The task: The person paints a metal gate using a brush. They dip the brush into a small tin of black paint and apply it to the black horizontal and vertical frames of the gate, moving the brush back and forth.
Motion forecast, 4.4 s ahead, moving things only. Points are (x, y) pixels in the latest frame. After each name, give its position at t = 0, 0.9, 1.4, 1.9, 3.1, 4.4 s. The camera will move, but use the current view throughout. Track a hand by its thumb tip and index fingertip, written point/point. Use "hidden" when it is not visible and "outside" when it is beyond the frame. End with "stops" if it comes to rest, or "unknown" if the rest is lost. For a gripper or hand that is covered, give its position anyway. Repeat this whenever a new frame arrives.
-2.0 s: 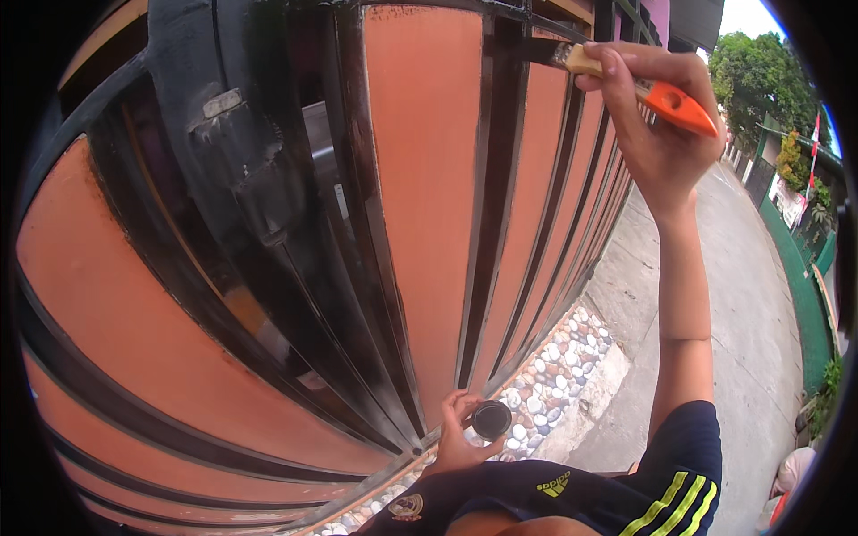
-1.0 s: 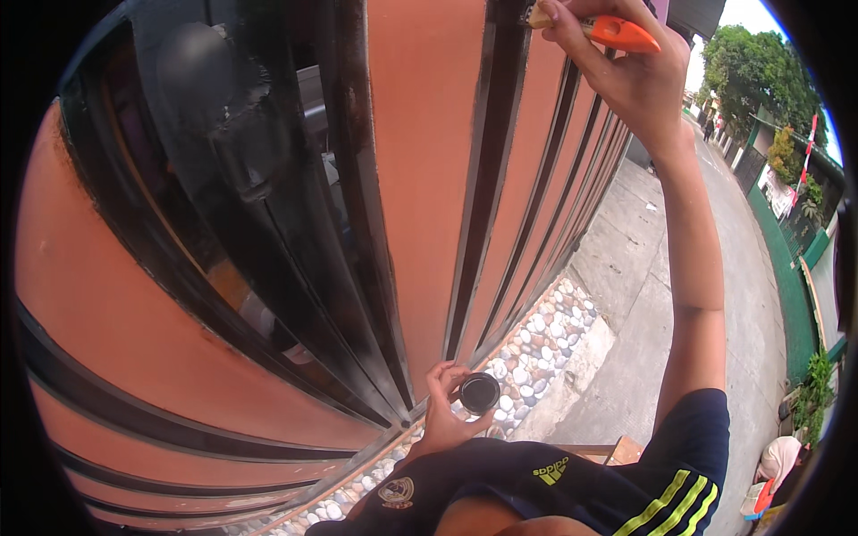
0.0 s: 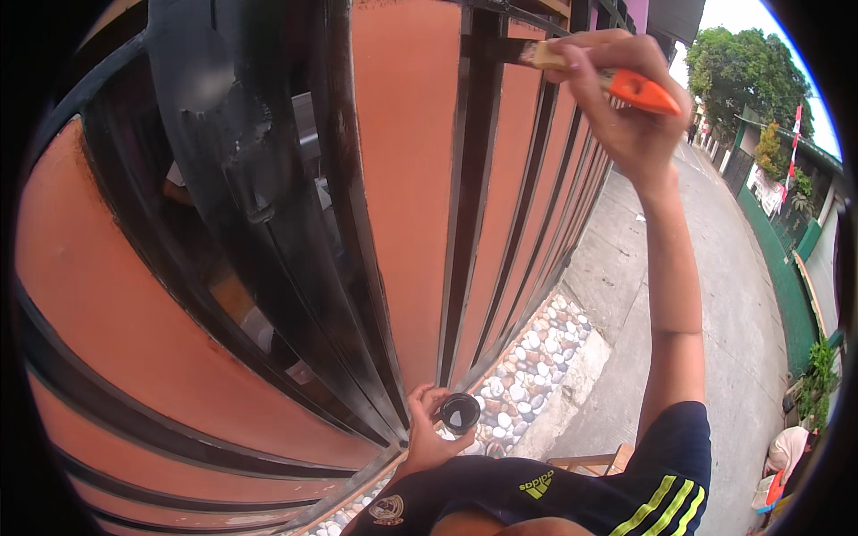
paintbrush with orange-tipped handle: (590, 72) (541, 101) (585, 123) (560, 117) (537, 133) (525, 127)
small tin of black paint: (459, 411) (458, 412) (460, 412) (461, 409) (458, 409) (443, 435)
left hand: (475, 428)/(433, 385) (476, 427)/(430, 384) (478, 427)/(435, 383) (478, 425)/(434, 381) (474, 425)/(431, 381) (459, 454)/(419, 400)
right hand: (553, 57)/(566, 51) (519, 89)/(535, 86) (554, 113)/(570, 109) (537, 104)/(548, 98) (502, 151)/(526, 131) (495, 120)/(511, 116)

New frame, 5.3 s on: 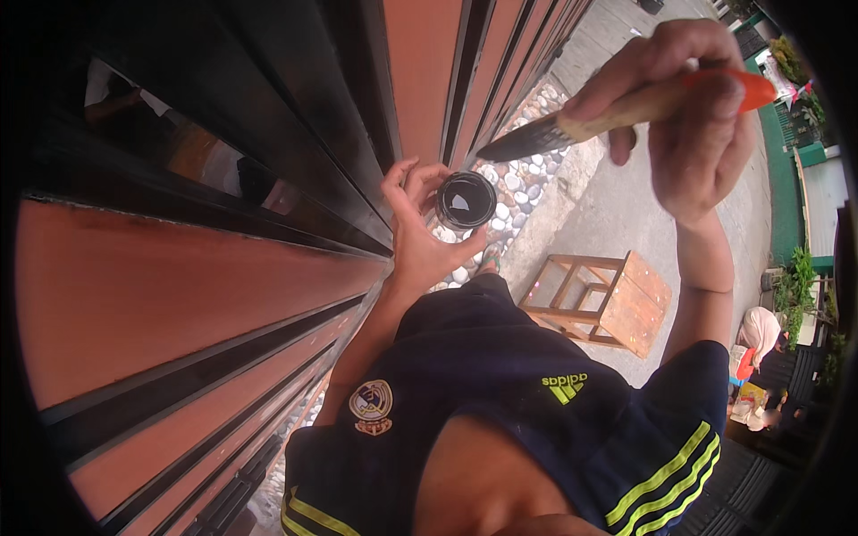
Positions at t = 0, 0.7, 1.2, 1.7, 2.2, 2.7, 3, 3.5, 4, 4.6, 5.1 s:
paintbrush with orange-tipped handle: (630, 110) (513, 194) (509, 213) (526, 206) (568, 223) (564, 171) (568, 167) (564, 220) (734, 14) hidden hidden
small tin of black paint: (465, 201) (476, 213) (478, 222) (475, 218) (484, 212) (487, 214) (484, 214) (480, 200) (473, 196) (473, 203) (474, 205)
left hand: (483, 226)/(419, 158) (495, 245)/(431, 164) (499, 252)/(437, 172) (494, 247)/(430, 170) (500, 233)/(441, 160) (502, 235)/(448, 163) (499, 235)/(445, 165) (493, 220)/(442, 154) (490, 218)/(436, 155) (491, 224)/(437, 164) (492, 226)/(440, 166)
right hand: (751, 108)/(655, 63) (483, 212)/(487, 194) (490, 232)/(491, 215) (504, 225)/(507, 211) (577, 235)/(560, 218) (607, 129)/(568, 154) (596, 126)/(578, 132) (576, 234)/(561, 213) unknown

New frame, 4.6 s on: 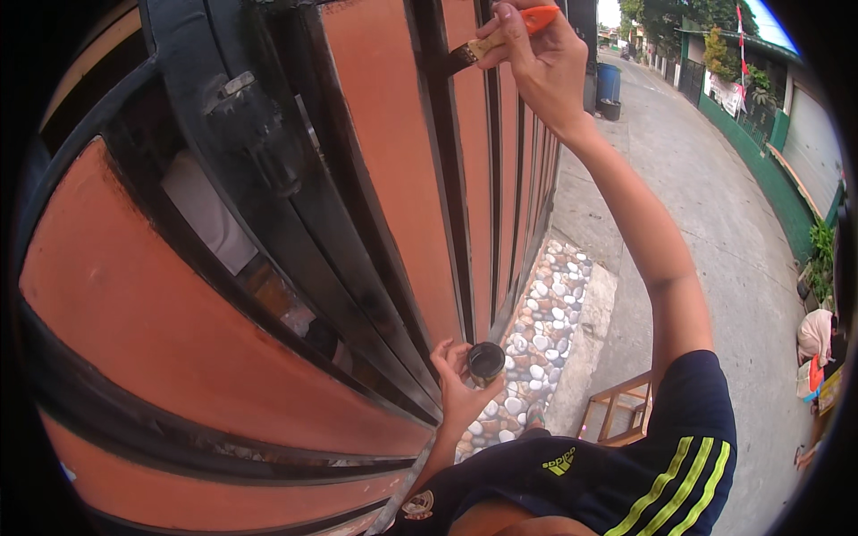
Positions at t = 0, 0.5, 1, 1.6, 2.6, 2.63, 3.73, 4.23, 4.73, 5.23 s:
paintbrush with orange-tipped handle: (496, 39) (497, 38) (493, 33) (489, 25) (499, 78) (500, 65) (470, 148) (479, 143) (491, 122) (492, 293)
small tin of black paint: (484, 362) (486, 363) (483, 365) (484, 364) (485, 366) (485, 367) (481, 368) (482, 369) (483, 370) (473, 384)
left hand: (501, 374)/(452, 339) (503, 376)/(454, 340) (501, 377)/(452, 341) (501, 377)/(452, 341) (504, 381)/(455, 341) (503, 381)/(455, 341) (499, 382)/(451, 341) (501, 384)/(450, 340) (501, 386)/(450, 340) (489, 401)/(437, 354)
right hand: (500, 8)/(497, 10) (501, 13)/(494, 11) (506, 0)/(498, 1) outside (498, 63)/(493, 52) (505, 52)/(499, 40) (456, 139)/(453, 129) (467, 136)/(464, 124) (500, 116)/(495, 106) (489, 298)/(486, 291)

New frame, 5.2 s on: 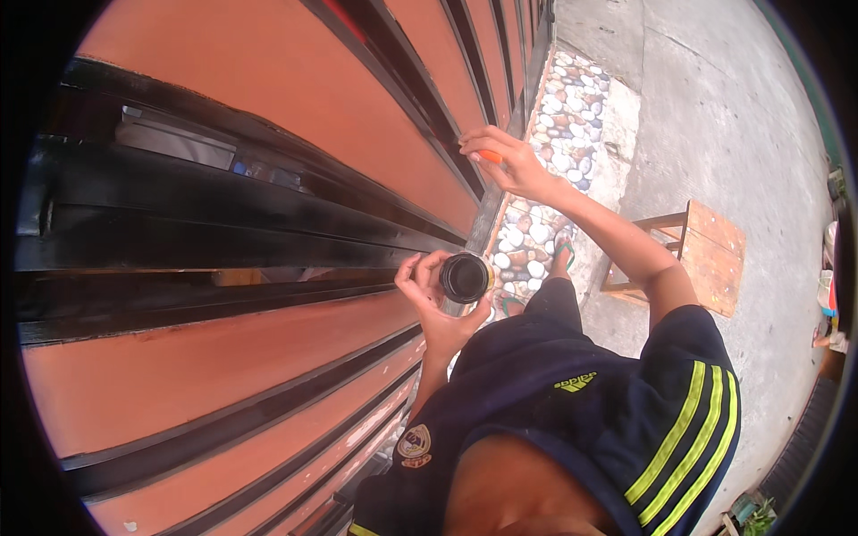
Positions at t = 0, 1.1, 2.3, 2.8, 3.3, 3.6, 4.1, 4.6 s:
paintbrush with orange-tipped handle: (476, 151) (470, 155) (474, 147) (465, 112) (455, 100) (411, 45) (417, 0) outside
right hand: (474, 159)/(467, 150) (470, 163)/(460, 151) (476, 159)/(467, 148) (458, 120)/(453, 107) (445, 103)/(446, 92) (398, 54)/(400, 40) (393, 7)/outside outside

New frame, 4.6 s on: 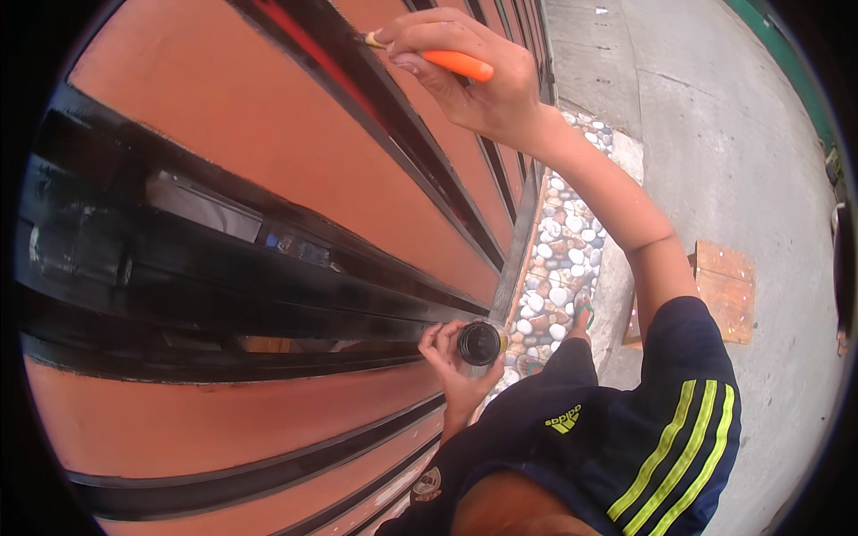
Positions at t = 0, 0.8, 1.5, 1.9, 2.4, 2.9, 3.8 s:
paintbrush with orange-tipped handle: (421, 52) (523, 238) (492, 248) (490, 244) (495, 255) (495, 256) (498, 233)
right hand: (389, 70)/(390, 47) (526, 253)/(521, 241) (496, 254)/(486, 248) (495, 253)/(486, 243) (500, 265)/(488, 253) (503, 267)/(490, 255) (500, 244)/(490, 233)

